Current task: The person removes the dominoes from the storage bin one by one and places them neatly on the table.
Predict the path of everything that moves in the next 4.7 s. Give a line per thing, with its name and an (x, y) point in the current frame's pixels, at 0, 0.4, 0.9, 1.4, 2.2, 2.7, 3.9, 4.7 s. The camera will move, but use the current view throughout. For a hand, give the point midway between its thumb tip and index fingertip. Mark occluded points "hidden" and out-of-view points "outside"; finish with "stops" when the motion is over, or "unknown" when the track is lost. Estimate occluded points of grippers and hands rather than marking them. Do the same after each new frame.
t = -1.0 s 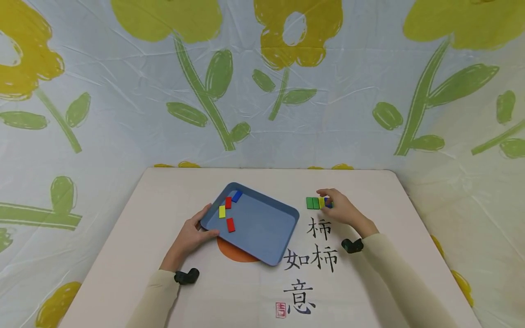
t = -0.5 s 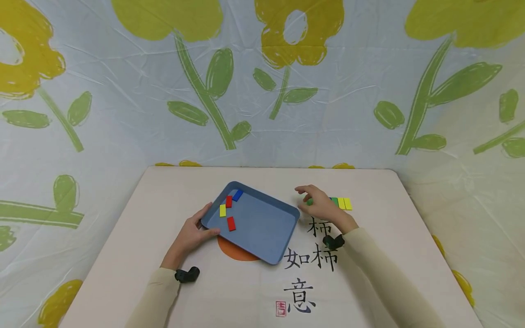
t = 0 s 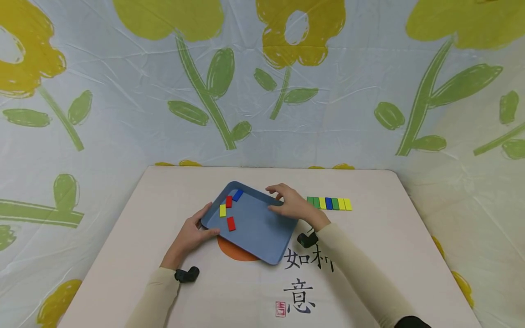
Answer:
red domino: (231, 223) (231, 223) (231, 223) (231, 223) (231, 224) (231, 223) (245, 212) (273, 195)
right hand: (267, 200) (250, 206) (240, 213) (234, 218) (229, 225) (229, 225) (244, 213) (273, 197)

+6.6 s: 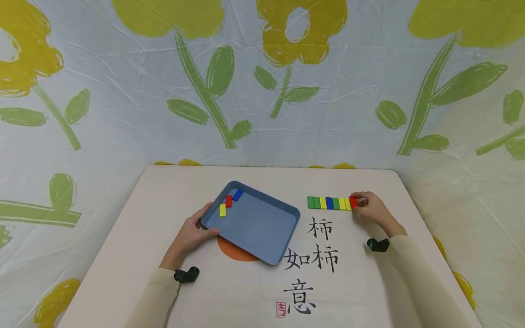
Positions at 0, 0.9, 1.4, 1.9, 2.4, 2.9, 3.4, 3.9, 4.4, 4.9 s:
right hand: (355, 204) (356, 206) (357, 206) (360, 201) (353, 195) (346, 193) (311, 193) (273, 197) (245, 202) (232, 208)

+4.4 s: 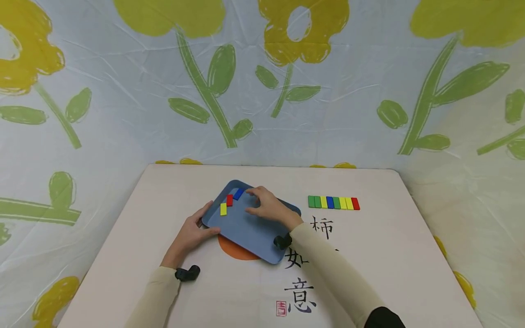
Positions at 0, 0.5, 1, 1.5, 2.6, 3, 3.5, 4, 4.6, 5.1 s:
blue domino: (238, 194) (238, 194) (237, 206) (237, 209) (236, 212) (237, 212) (241, 208) (256, 198) (286, 188) (315, 191)
right hand: (246, 202) (233, 207) (234, 217) (236, 211) (236, 213) (236, 213) (241, 209) (257, 199) (287, 190) (317, 192)

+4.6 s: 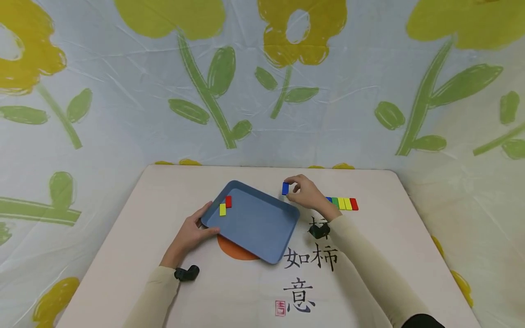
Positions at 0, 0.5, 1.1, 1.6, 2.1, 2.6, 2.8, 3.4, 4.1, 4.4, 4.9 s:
blue domino: (285, 189) (314, 191) (344, 196) (360, 201) stops
right hand: (286, 190) (316, 192) (347, 197) (361, 203) (364, 206) (364, 206) (364, 206) (363, 206) (354, 193) (322, 188) (274, 193)

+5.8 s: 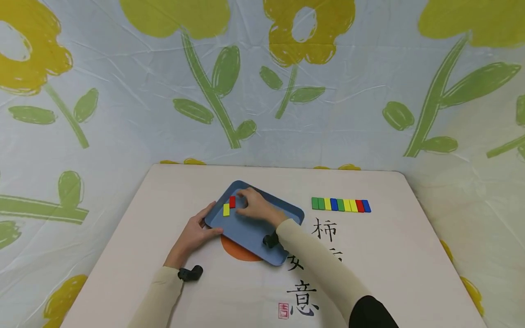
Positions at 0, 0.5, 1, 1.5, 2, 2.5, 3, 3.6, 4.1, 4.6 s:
red domino: (232, 202) (232, 201) (232, 202) (233, 202) (236, 202) (248, 197) (278, 188) (315, 192) (337, 198) (362, 204)
right hand: (235, 204) (232, 203) (232, 202) (233, 202) (235, 204) (248, 197) (278, 189) (316, 194) (340, 200) (365, 207)

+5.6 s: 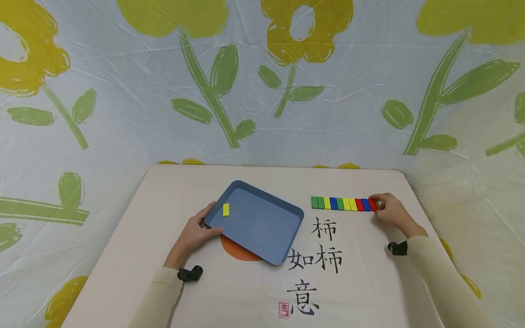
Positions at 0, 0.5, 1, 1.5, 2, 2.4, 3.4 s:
right hand: (377, 207) (375, 207) (374, 207) (374, 207) (375, 207) (373, 200) (311, 178)

